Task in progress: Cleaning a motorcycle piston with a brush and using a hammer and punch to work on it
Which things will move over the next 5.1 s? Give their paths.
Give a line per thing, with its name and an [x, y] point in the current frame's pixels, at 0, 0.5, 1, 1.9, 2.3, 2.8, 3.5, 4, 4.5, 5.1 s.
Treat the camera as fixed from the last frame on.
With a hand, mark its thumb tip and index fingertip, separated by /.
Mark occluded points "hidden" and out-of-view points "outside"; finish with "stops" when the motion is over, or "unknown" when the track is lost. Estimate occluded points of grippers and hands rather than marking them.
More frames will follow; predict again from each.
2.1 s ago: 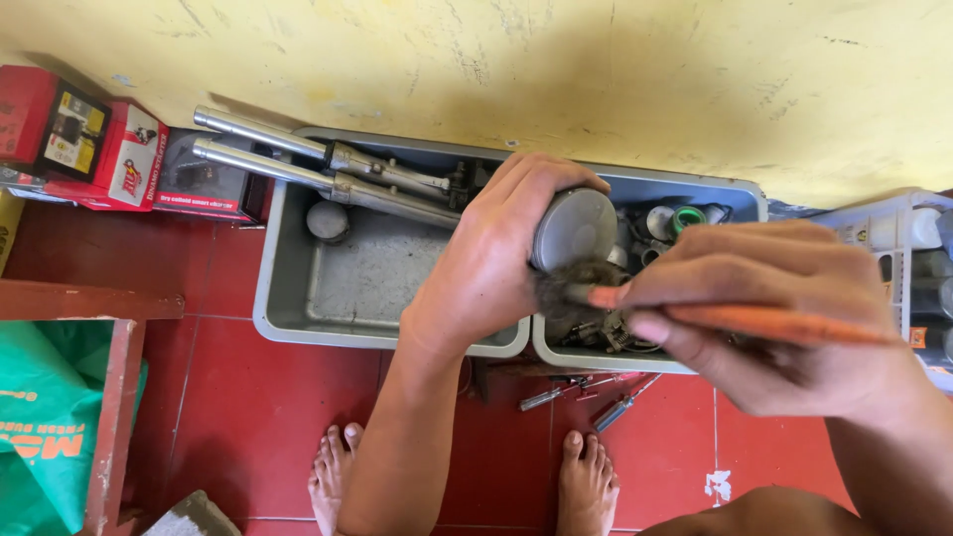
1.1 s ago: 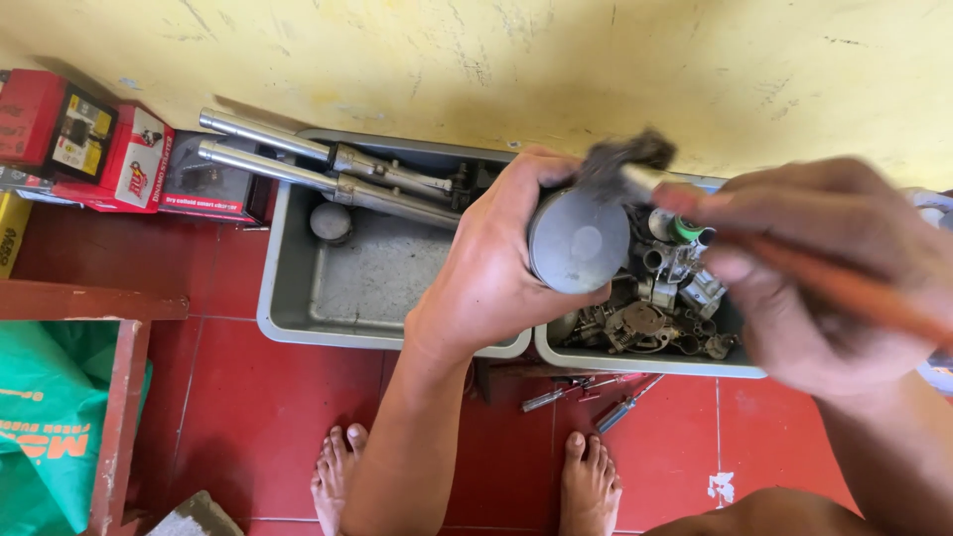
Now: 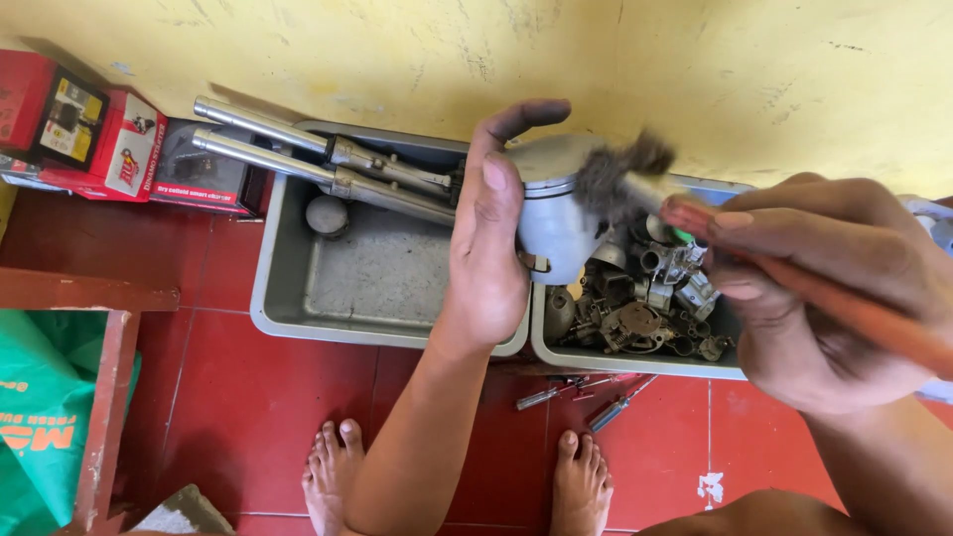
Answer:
orange-handled brush: [767, 264] [743, 341] [764, 294] [740, 378] [762, 333] [765, 304] [747, 342] [790, 278] [812, 253] [754, 222]
grey metal piston: [560, 208] [549, 219] [544, 220] [567, 201] [558, 214] [573, 214] [560, 229] [574, 232] [568, 192] [567, 207]
left hand: [492, 163]/[555, 104] [500, 164]/[533, 140] [464, 149]/[525, 117] [541, 165]/[567, 100] [560, 191]/[569, 112] [540, 167]/[568, 107] [491, 153]/[554, 106] [554, 179]/[558, 96] [557, 170]/[527, 66] [522, 138]/[594, 105]
right hand: [714, 264]/[735, 224] [671, 337]/[681, 308] [694, 303]/[723, 255] [647, 369]/[642, 326] [696, 318]/[705, 288] [702, 304]/[727, 274] [665, 336]/[674, 296] [747, 291]/[751, 237] [754, 278]/[764, 220] [724, 246]/[711, 201]

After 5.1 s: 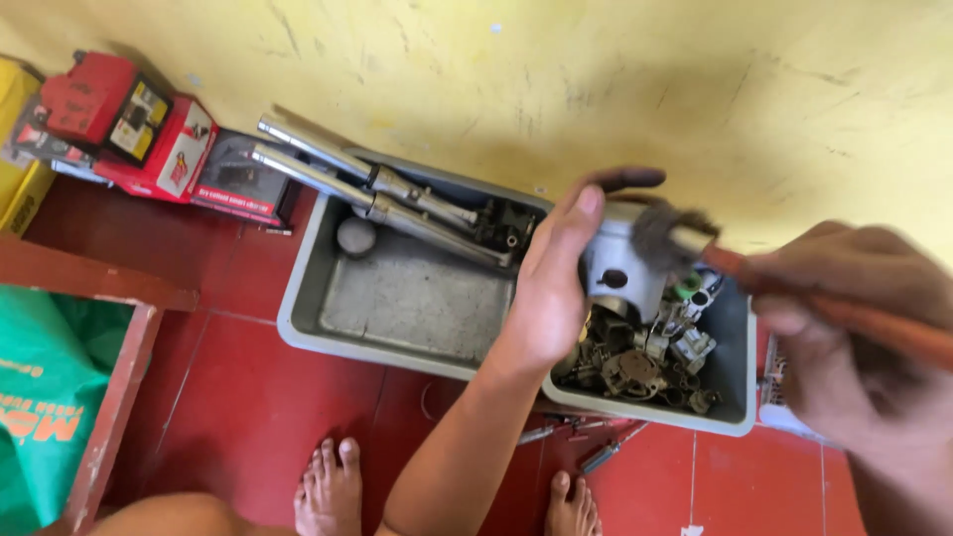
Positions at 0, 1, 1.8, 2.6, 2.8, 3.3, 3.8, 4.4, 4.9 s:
orange-handled brush: [797, 293] [818, 338] [707, 344] [649, 284] [626, 297] [626, 307] [634, 314] [738, 261] [802, 271]
grey metal piston: [625, 261] [605, 253] [629, 224] [469, 212] [404, 250] [401, 263] [393, 236] stops
left hand: [591, 197]/[652, 175] [571, 194]/[628, 153] [589, 203]/[646, 184] [503, 238]/[455, 166] [410, 282]/[407, 228] [406, 274]/[384, 259] [426, 284]/[397, 265] [512, 290]/[492, 309] [716, 308]/[714, 280]
right hand: [769, 311]/[757, 270] [712, 348]/[729, 308] [664, 292]/[649, 271] [620, 292]/[618, 270] [617, 307]/[607, 290] [622, 316]/[612, 297] [632, 323]/[618, 298] [736, 274]/[729, 261] [800, 294]/[805, 308]

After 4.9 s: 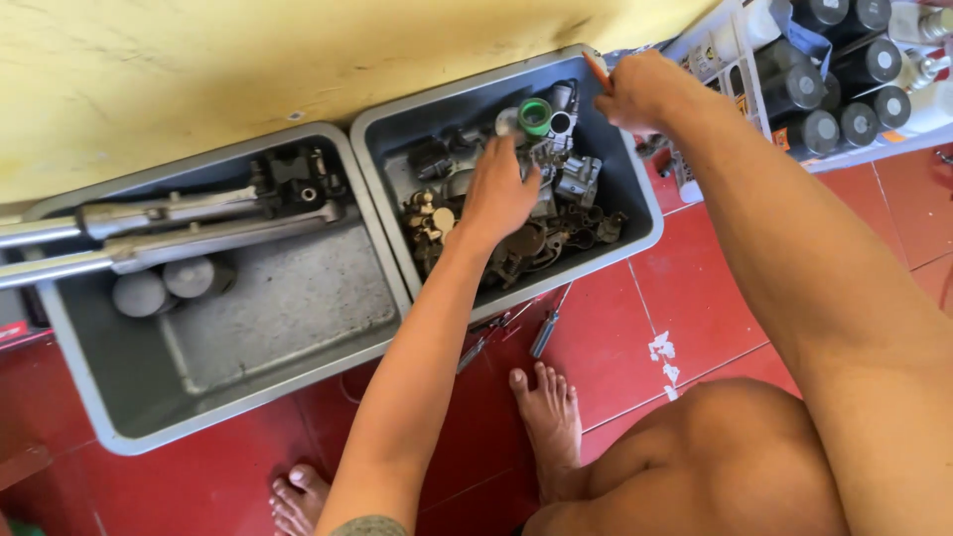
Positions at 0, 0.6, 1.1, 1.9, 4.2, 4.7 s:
orange-handled brush: [602, 74] [511, 102] [536, 82] [360, 253] hidden outside
stained metal piston: [508, 124] [476, 120] [440, 116] [332, 245] outside [358, 535]
carburetor with green ring: [535, 118] [517, 125] [553, 177] stops
left hand: [534, 170]/[520, 139] [489, 139]/[495, 114] [425, 123]/[411, 79] [383, 279]/[314, 209] outside outside/[347, 522]
right hand: [609, 102]/[626, 113] [514, 129]/[523, 107] [529, 111]/[552, 106] [342, 291]/[313, 276] unknown

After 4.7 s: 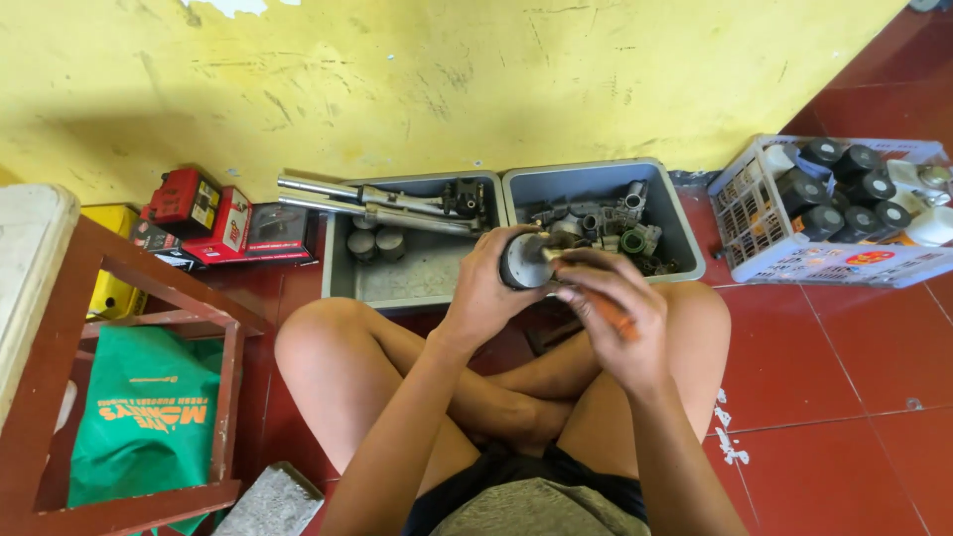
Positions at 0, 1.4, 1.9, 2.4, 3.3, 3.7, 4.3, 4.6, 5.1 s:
orange-handled brush: [588, 290] [584, 236] [583, 220] [550, 250] [569, 248] [579, 242] [571, 239] [583, 239] [549, 249]
stained metal piston: [526, 261] [529, 218] [527, 225] [510, 230] [515, 236] [516, 235] [524, 215] [516, 223] [505, 216]
left hand: [556, 289]/[532, 231] [559, 230]/[546, 186] [555, 235]/[535, 198] [539, 249]/[516, 202] [542, 255]/[523, 210] [540, 253]/[522, 206] [544, 248]/[524, 181] [504, 200]/[533, 190] [487, 191]/[514, 191]
right hand: [557, 293]/[560, 275] [551, 236]/[561, 225] [547, 222]/[555, 213] [529, 250]/[536, 238] [542, 255]/[550, 236] [551, 254]/[563, 234] [547, 238]/[562, 222] [561, 238]/[584, 226] [523, 250]/[531, 232]

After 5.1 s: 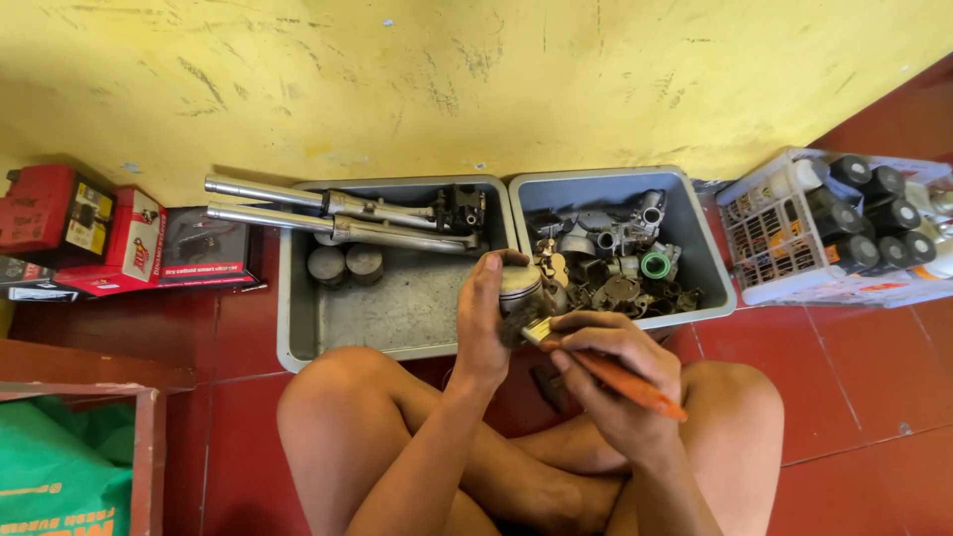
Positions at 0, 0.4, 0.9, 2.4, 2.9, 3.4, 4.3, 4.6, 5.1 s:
orange-handled brush: [596, 363] [603, 341] [601, 368] [628, 370] [633, 357] [607, 393] [605, 394] [645, 353] [590, 402]
stained metal piston: [520, 298] [522, 296] [513, 299] [526, 313] [522, 319] [517, 319] [525, 322] [535, 324] [514, 316]
left hand: [496, 264]/[529, 260] [495, 268]/[531, 247] [485, 272]/[517, 250] [524, 293]/[526, 241] [483, 270]/[527, 253] [480, 272]/[521, 259] [482, 272]/[523, 266] [520, 298]/[529, 247] [484, 272]/[515, 258]
right hand: [555, 359]/[570, 339] [565, 338]/[581, 318] [565, 360]/[579, 339] [571, 362]/[593, 347] [579, 350]/[599, 337] [564, 374]/[578, 359] [549, 372]/[564, 358] [590, 336]/[616, 325] [550, 377]/[557, 365]

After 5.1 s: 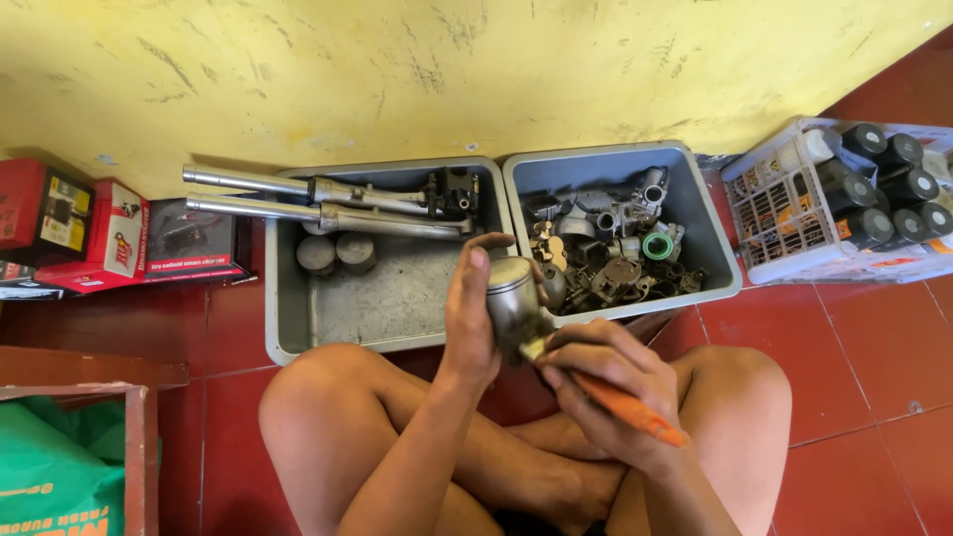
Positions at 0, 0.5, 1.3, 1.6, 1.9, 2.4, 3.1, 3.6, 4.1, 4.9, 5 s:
orange-handled brush: [593, 387] [624, 342] [621, 368] [606, 374] [660, 329] [613, 357] [626, 343] [574, 368] [555, 296] [526, 321] [524, 321]
stained metal piston: [512, 301] [515, 303] [518, 305] [523, 299] [548, 300] [520, 298] [518, 284] [515, 273] [383, 241] [315, 295] [320, 297]
left hand: [478, 256]/[512, 240] [487, 254]/[516, 249] [490, 259]/[517, 250] [495, 258]/[522, 252] [519, 265]/[549, 233] [483, 259]/[530, 257] [487, 258]/[523, 243] [509, 250]/[506, 248] [425, 234]/[371, 203] [319, 314]/[297, 266] [325, 314]/[303, 266]
right hand: [550, 362]/[556, 349] [571, 322]/[576, 318] [570, 352]/[585, 335] [557, 359]/[567, 345] [605, 312]/[626, 300] [567, 344]/[582, 329] [578, 335]/[591, 320] [550, 325]/[551, 322] [526, 300]/[526, 295] [503, 321]/[506, 315] [503, 321]/[505, 315]

